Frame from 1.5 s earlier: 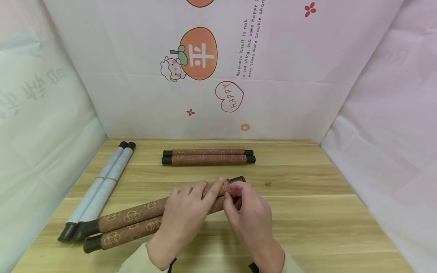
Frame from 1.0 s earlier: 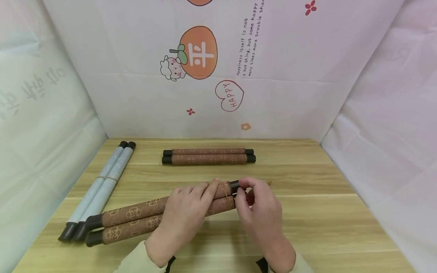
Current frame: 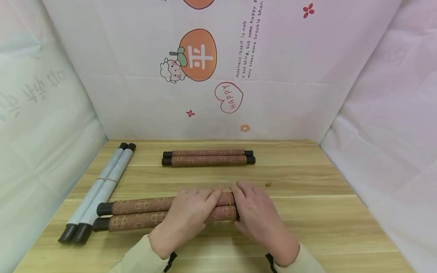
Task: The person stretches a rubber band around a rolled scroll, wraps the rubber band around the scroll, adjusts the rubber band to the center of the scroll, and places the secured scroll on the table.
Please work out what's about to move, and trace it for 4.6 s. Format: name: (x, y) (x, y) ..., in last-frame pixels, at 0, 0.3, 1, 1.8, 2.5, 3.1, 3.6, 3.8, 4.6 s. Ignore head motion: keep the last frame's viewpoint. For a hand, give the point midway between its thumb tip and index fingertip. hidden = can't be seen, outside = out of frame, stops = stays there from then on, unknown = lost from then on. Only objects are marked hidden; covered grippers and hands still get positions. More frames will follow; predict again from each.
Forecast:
brown patterned scroll: (173, 212) (176, 212) (186, 212) (197, 207) (199, 209) (200, 209) (202, 210) (203, 211) (210, 213)
yellow rubber band: (230, 206) (233, 207) (240, 208) (247, 205) (248, 208) hidden hidden hidden hidden
left hand: (218, 204) (220, 206) (209, 209) (181, 208) (185, 207) (187, 208) (188, 210) (189, 210) (196, 210)
right hand: (237, 204) (239, 210) (246, 211) (252, 207) (254, 211) (251, 212) (244, 213) (239, 214) (231, 218)

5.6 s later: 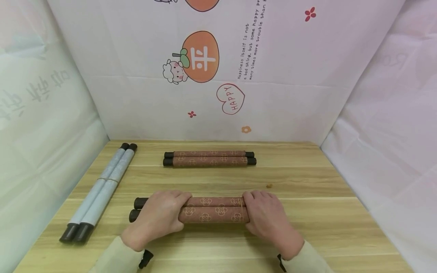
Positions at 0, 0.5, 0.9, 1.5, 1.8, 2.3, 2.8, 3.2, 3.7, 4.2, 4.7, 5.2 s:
brown patterned scroll: (203, 210) (205, 211) (207, 212) (211, 213) (213, 214) (216, 216) (213, 212) (213, 212) (215, 210) (215, 211) (217, 213) (221, 215)
left hand: (190, 208) (192, 209) (194, 211) (198, 214) (200, 214) (204, 215) (199, 211) (197, 209) (192, 211) (194, 213) (196, 215) (201, 218)
right hand: (251, 211) (249, 214) (242, 215) (233, 217) (230, 218) (225, 219) (239, 211) (244, 211) (247, 210) (244, 214) (237, 215) (227, 218)

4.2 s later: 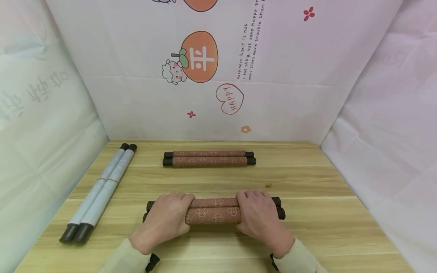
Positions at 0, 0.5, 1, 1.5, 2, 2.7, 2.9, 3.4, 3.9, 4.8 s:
brown patterned scroll: (214, 211) (217, 212) (221, 215) (226, 215) (224, 217) (218, 210) (218, 211) (221, 213) stops
left hand: (193, 213) (195, 215) (200, 217) (205, 220) (203, 218) (197, 212) (197, 212) (200, 215) (204, 217) (203, 213)
right hand: (243, 213) (237, 214) (227, 218) (220, 221) (220, 216) (242, 212) (242, 213) (237, 217) (228, 218) (220, 214)

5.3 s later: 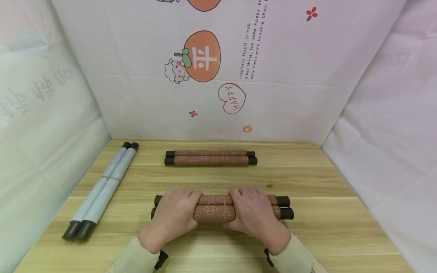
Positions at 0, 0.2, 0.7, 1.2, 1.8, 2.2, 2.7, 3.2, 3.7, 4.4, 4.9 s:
brown patterned scroll: (223, 208) (223, 208) (225, 210) (224, 209) (223, 210) (221, 208) (222, 212) (222, 210) (218, 216) (205, 205) (176, 181)
yellow rubber band: (225, 207) (225, 207) (228, 209) (226, 207) (226, 208) (224, 207) (224, 211) (225, 210) (221, 215) (208, 204) (180, 176)
left hand: (201, 206) (201, 206) (205, 207) (202, 206) (202, 206) (200, 205) (202, 209) (206, 213) (201, 219) (188, 213) (164, 196)
right hand: (231, 211) (230, 212) (227, 213) (228, 204) (228, 199) (231, 209) (237, 213) (238, 210) (234, 214) (232, 200) (238, 195)

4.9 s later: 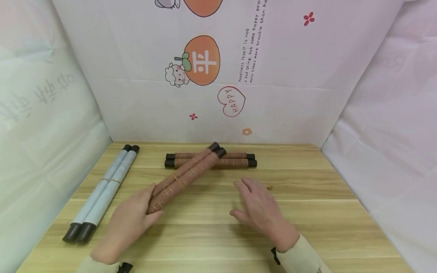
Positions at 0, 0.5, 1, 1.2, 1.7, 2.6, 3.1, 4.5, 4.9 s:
brown patterned scroll: (175, 183) (140, 176) (131, 180) (130, 182) (128, 186) (128, 188) stops
yellow rubber band: (180, 178) (145, 169) (135, 172) (134, 174) (132, 177) stops
left hand: (164, 198) (138, 188) (130, 191) (128, 192) (128, 194) (130, 198) (127, 193) (208, 180) (213, 182)
right hand: (237, 197) (239, 197) (240, 198) (240, 199) (239, 200) (243, 207) (247, 203) (272, 193) (275, 191)

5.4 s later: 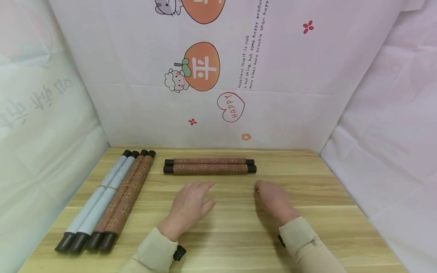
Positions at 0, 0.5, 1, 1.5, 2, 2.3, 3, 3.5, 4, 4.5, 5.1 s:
yellow rubber band: (256, 191) (235, 187) (220, 186) (217, 186) stops
right hand: (260, 193) (238, 188) (224, 188) (222, 187) (221, 185) (222, 184) (224, 185) (225, 184) (220, 182) (220, 184) (222, 186)

